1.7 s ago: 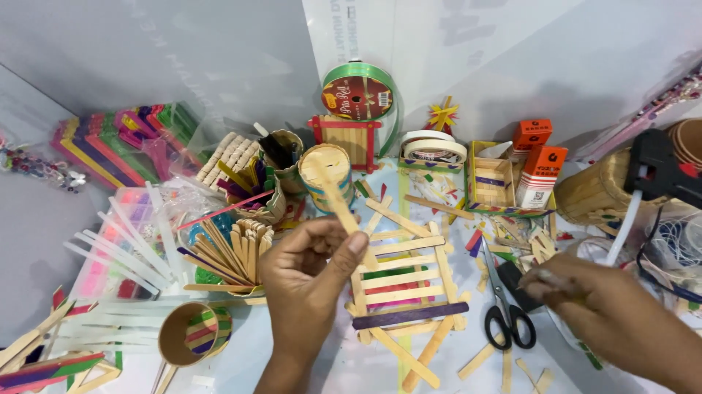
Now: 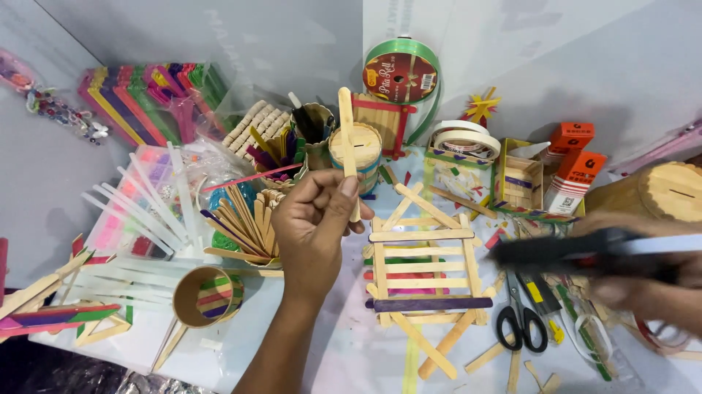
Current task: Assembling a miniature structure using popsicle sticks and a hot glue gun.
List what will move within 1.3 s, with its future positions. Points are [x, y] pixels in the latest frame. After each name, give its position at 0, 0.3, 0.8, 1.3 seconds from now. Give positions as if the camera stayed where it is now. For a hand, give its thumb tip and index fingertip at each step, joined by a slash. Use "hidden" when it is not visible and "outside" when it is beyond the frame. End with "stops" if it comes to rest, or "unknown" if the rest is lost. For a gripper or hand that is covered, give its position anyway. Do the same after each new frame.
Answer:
black hot glue gun: [576, 253] [452, 285] [432, 283] [430, 281]
right hand: [572, 300]/[547, 274] [467, 314]/[492, 329] [444, 309]/[479, 314] [442, 308]/[483, 310]

